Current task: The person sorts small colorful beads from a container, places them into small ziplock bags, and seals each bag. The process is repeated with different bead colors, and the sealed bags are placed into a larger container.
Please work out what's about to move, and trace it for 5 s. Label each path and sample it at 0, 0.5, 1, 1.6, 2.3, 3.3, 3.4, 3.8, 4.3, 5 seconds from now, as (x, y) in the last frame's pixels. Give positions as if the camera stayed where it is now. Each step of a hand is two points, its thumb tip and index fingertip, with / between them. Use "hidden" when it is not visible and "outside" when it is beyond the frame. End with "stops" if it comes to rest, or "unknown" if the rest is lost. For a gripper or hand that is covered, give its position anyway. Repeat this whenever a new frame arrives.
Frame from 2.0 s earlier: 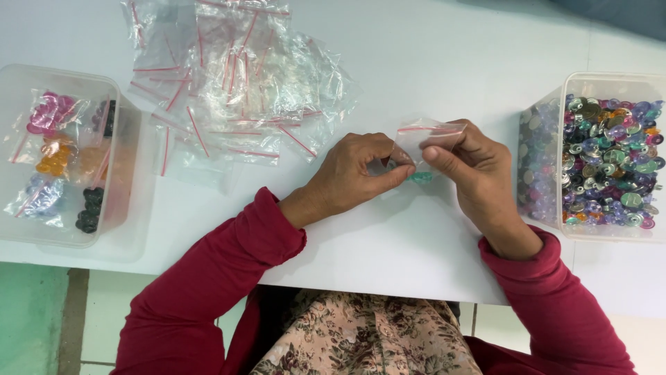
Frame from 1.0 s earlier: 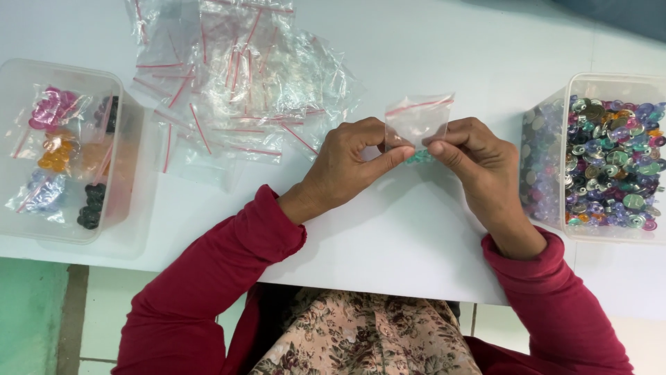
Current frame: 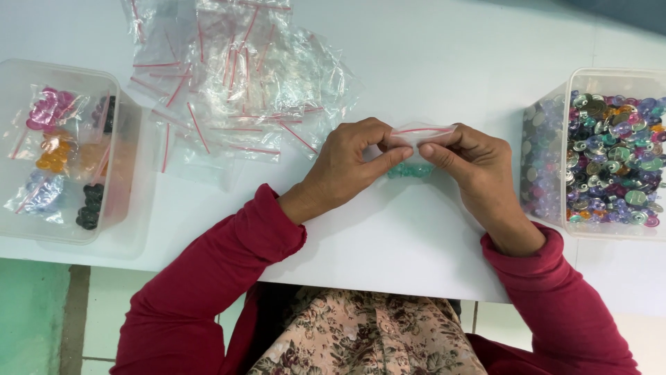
left hand: (408, 151)/(399, 155) (409, 154)/(405, 159) (411, 158)/(409, 159) (410, 152)/(405, 154) (411, 150)/(406, 155) (410, 144)/(404, 151) (408, 144)/(403, 150) (411, 156)/(408, 160) (410, 147)/(410, 132) (403, 136)/(406, 131)
right hand: (414, 145)/(416, 147) (432, 136)/(435, 140) (429, 140)/(433, 140) (403, 162)/(407, 157) (387, 179)/(394, 174) (415, 154)/(415, 156) (416, 155)/(416, 157) (429, 143)/(432, 140) (440, 140)/(443, 136) (447, 130)/(448, 126)

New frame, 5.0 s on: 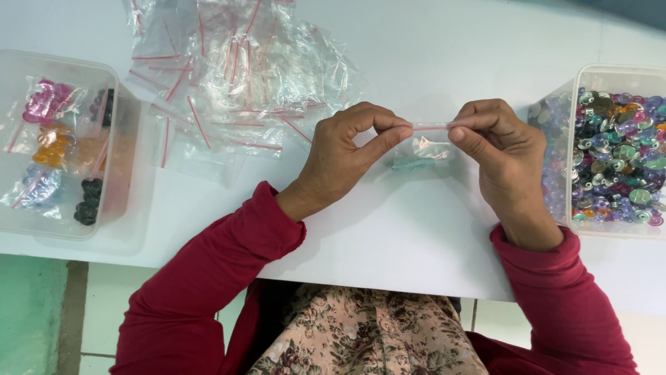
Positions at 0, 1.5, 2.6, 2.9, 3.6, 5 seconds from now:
small ziplock bag of teal beads: (427, 147) (430, 155) (430, 156) (427, 152) (390, 143) (96, 123)
left hand: (407, 131)/(409, 127) (411, 148)/(413, 145) (405, 142)/(404, 143) (405, 141)/(408, 136) (348, 131)/(347, 127) (47, 131)/(13, 117)
right hand: (450, 127)/(451, 122) (436, 146)/(439, 131) (396, 173)/(394, 177) (392, 168)/(395, 164) (387, 161)/(380, 162) (105, 114)/(101, 105)

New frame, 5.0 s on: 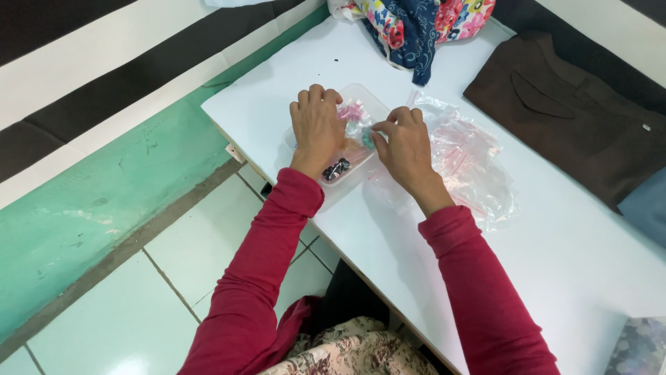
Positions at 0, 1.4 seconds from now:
small ziplock bag of teal beads: (363, 133) (414, 157)
left hand: (342, 121)/(338, 106) outside/(658, 366)
right hand: (376, 134)/(377, 129) outside

